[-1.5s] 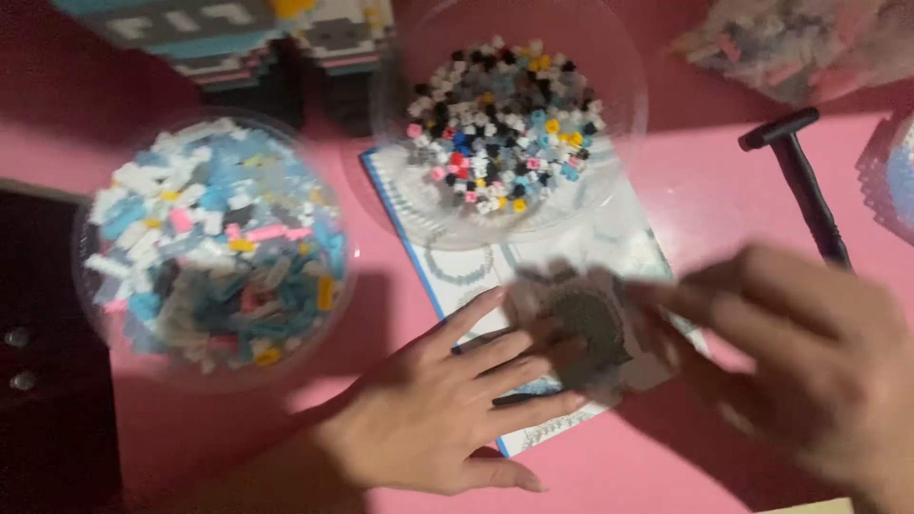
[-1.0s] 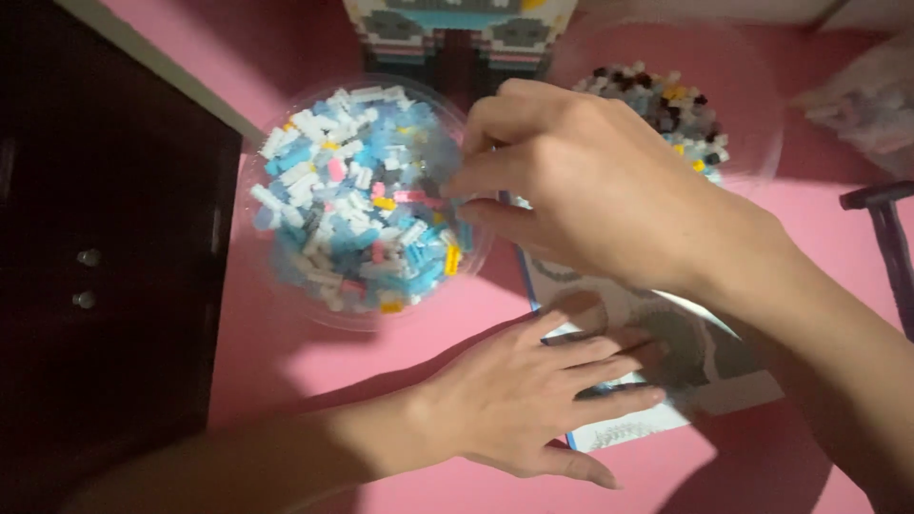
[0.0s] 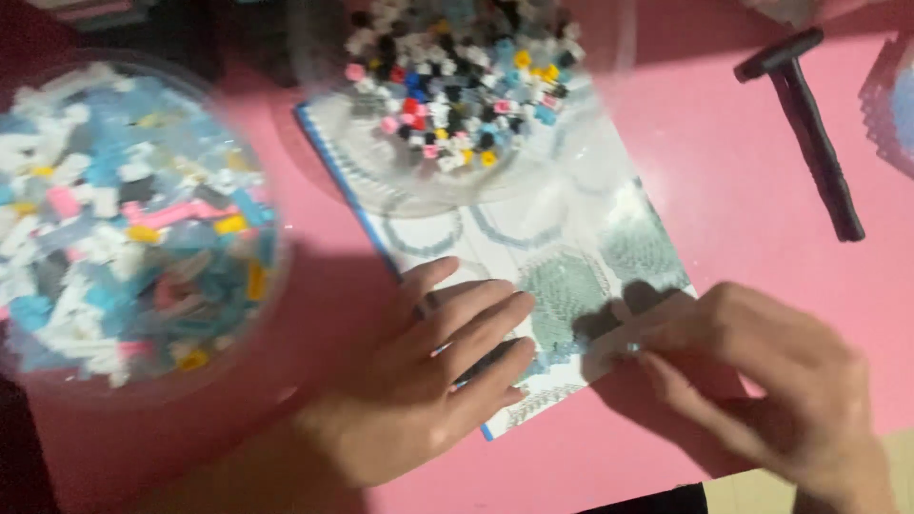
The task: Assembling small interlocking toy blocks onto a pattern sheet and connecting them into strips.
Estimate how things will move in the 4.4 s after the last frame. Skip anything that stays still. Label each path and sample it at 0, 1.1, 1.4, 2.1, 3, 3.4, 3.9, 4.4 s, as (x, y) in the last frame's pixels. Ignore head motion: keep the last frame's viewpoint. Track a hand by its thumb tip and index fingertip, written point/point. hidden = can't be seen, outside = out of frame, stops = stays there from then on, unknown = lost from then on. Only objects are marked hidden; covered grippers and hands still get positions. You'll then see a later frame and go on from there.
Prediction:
small translucent blue block: (631, 348) (633, 342) (634, 342) (631, 336) (627, 341) (628, 338) (629, 329) (631, 351)
left hand: (511, 365)/(513, 350) (544, 388)/(537, 355) (537, 394)/(526, 355) (543, 438)/(533, 317) (544, 469)/(584, 357) (549, 471)/(587, 358) (544, 459)/(589, 346) (550, 469)/(593, 359)
right hand: (642, 370)/(642, 359) (626, 360)/(644, 352) (600, 373)/(660, 329) (616, 364)/(633, 317) (621, 369)/(633, 323) (634, 363)/(633, 317) (629, 354)/(632, 302) (638, 368)/(633, 334)

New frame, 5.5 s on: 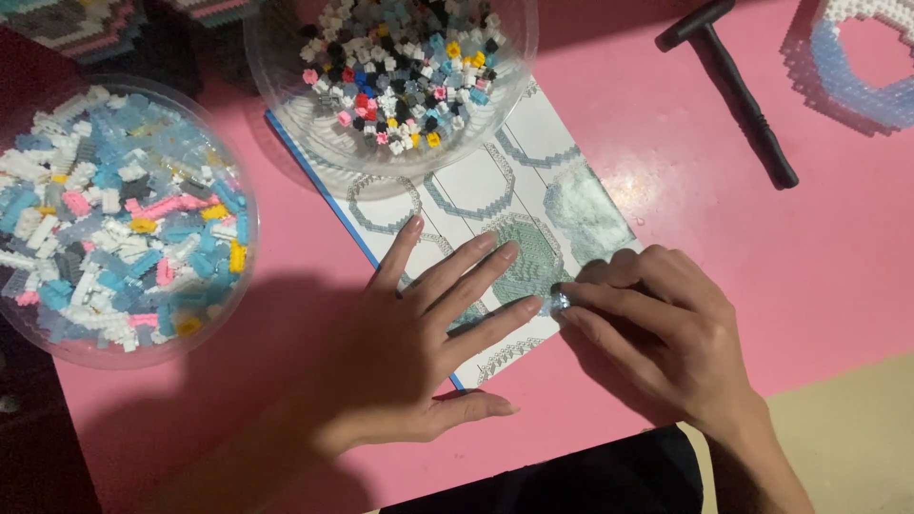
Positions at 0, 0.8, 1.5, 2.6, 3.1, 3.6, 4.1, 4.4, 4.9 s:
left hand: (512, 410)/(537, 299) (518, 409)/(537, 292) (524, 406)/(532, 291) (523, 400)/(534, 295) stops
right hand: (565, 314)/(560, 285) (552, 311)/(555, 283) (554, 310)/(566, 287) (557, 309)/(557, 284) (556, 311)/(559, 269) (558, 301)/(562, 272) (554, 306)/(565, 270) (551, 308)/(575, 287) (572, 313)/(564, 267)

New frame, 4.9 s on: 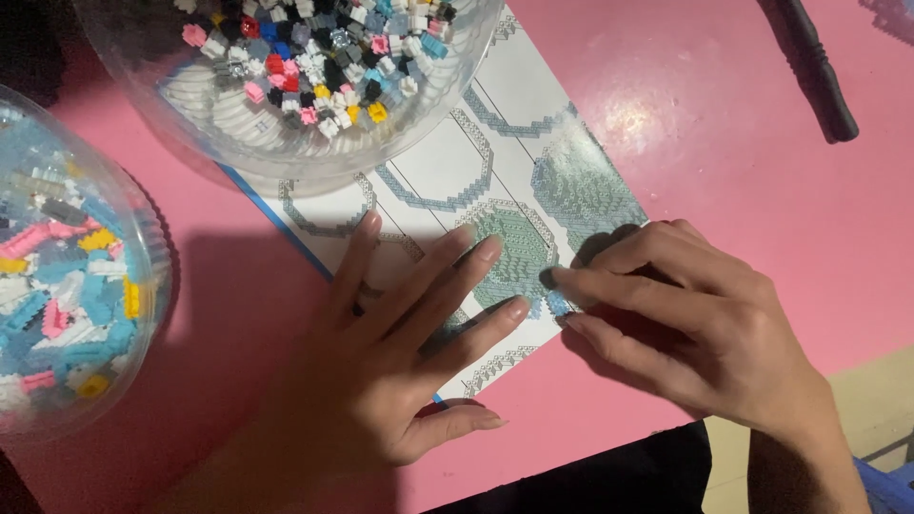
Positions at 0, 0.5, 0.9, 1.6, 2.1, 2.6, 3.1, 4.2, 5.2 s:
translucent blue block strip: (468, 324) (468, 324) (468, 324) (468, 324) (468, 324) (468, 324) (468, 324) (491, 310) (519, 323)
small translucent blue block: (558, 303) (545, 304) (546, 300) (540, 303) (543, 302) (542, 304) (539, 307) (557, 321) (613, 374)
left hand: (514, 422)/(517, 306) (516, 417)/(516, 304) (511, 415)/(517, 305) (514, 415)/(515, 308) (514, 416)/(514, 305) (511, 418)/(516, 311) (518, 417)/(514, 315) (539, 332)/(494, 252) (522, 344)/(532, 335)
right hand: (569, 332)/(556, 278) (547, 326)/(556, 286) (548, 316)/(559, 285) (535, 318)/(551, 291) (544, 315)/(559, 291) (533, 325)/(553, 293) (521, 323)/(553, 298) (552, 340)/(561, 294) (607, 391)/(613, 380)

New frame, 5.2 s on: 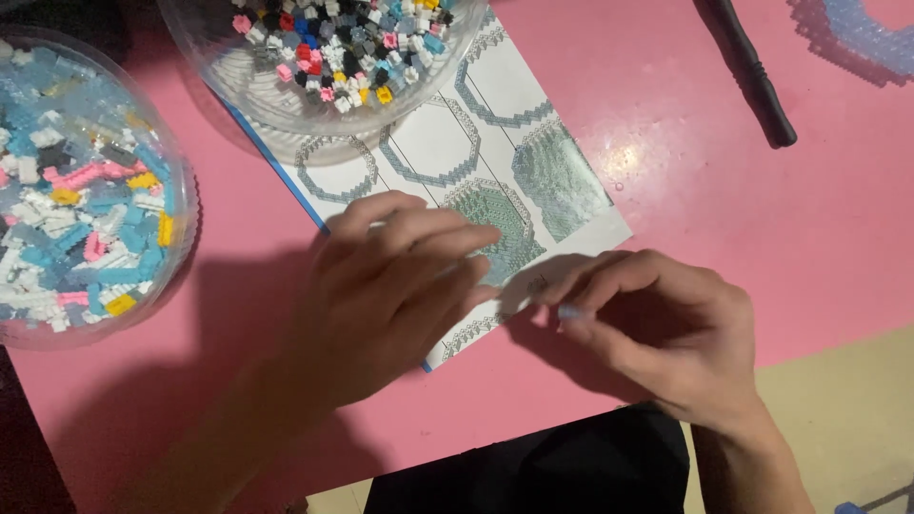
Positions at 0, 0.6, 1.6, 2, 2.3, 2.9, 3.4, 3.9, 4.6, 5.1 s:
translucent blue block strip: (494, 271) (504, 283) (470, 283) (456, 358) (491, 303) (451, 303) (415, 276) (429, 285) stops
small translucent blue block: (570, 311) (519, 282) (527, 281) (522, 336) (576, 297) (539, 284) (599, 262) (581, 295) (563, 292) (526, 276)
left hand: (493, 282)/(496, 251) (504, 290)/(505, 269) (448, 316)/(454, 297) (442, 413)/(455, 385) (456, 460)/(407, 444) (514, 294)/(532, 272) (482, 267)/(501, 264) (507, 287)/(521, 291) (505, 283)/(521, 270) (504, 281)/(521, 276)
right hand: (564, 327)/(570, 316) (518, 313)/(535, 303) (625, 309)/(633, 350) (525, 316)/(516, 362) (596, 283)/(586, 330) (542, 293)/(532, 306) (590, 278)/(579, 225) (566, 314)/(555, 289) (569, 292)/(559, 279) (539, 277)/(530, 259)

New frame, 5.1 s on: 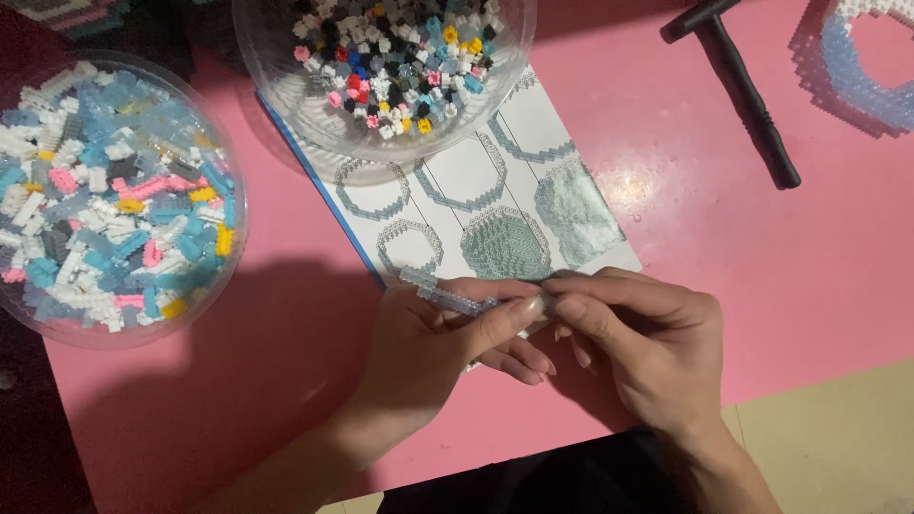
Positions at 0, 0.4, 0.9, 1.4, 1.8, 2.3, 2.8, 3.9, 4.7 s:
right hand: (562, 303)/(554, 286) (561, 296)/(563, 288) (562, 308)/(557, 289) (571, 308)/(557, 304) (570, 312)/(558, 299) (569, 306)/(557, 298) (567, 303)/(555, 296) (560, 305)/(551, 297) (566, 303)/(558, 303)

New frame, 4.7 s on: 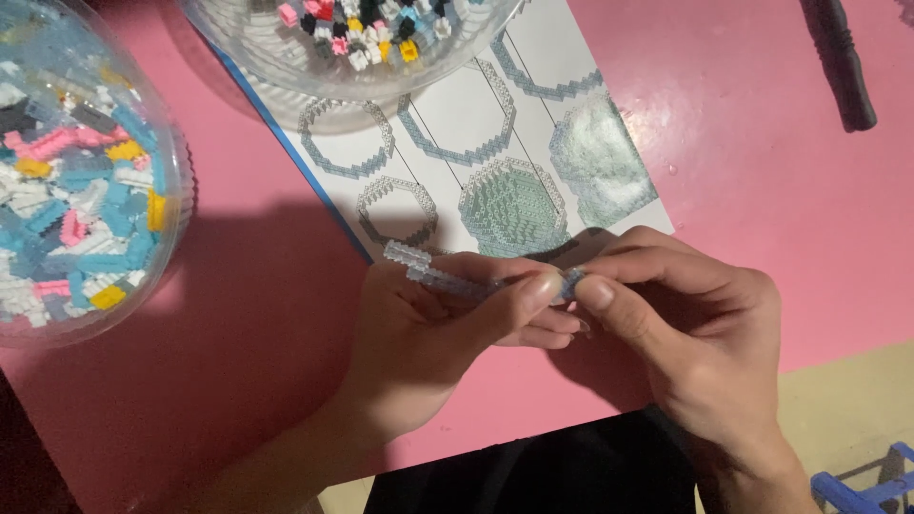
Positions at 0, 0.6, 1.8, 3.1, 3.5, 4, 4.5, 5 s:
translucent blue block strip: (461, 287) (492, 285) (539, 284) (509, 278) stops
small translucent blue block: (570, 284) (590, 282) (583, 274) hidden hidden (570, 274) stops
left hand: (542, 283)/(562, 280) (555, 289)/(569, 331) (524, 393)/(520, 267) (505, 388)/(473, 256) (510, 390)/(492, 278) (526, 403)/(489, 274) (525, 383)/(486, 279) (523, 381)/(489, 284)
right hand: (586, 284)/(577, 284) (594, 294)/(582, 289) (594, 296)/(602, 271) (541, 466)/(548, 287) (542, 446)/(552, 290) (526, 337)/(517, 307) (531, 324)/(529, 298) (527, 331)/(530, 301)

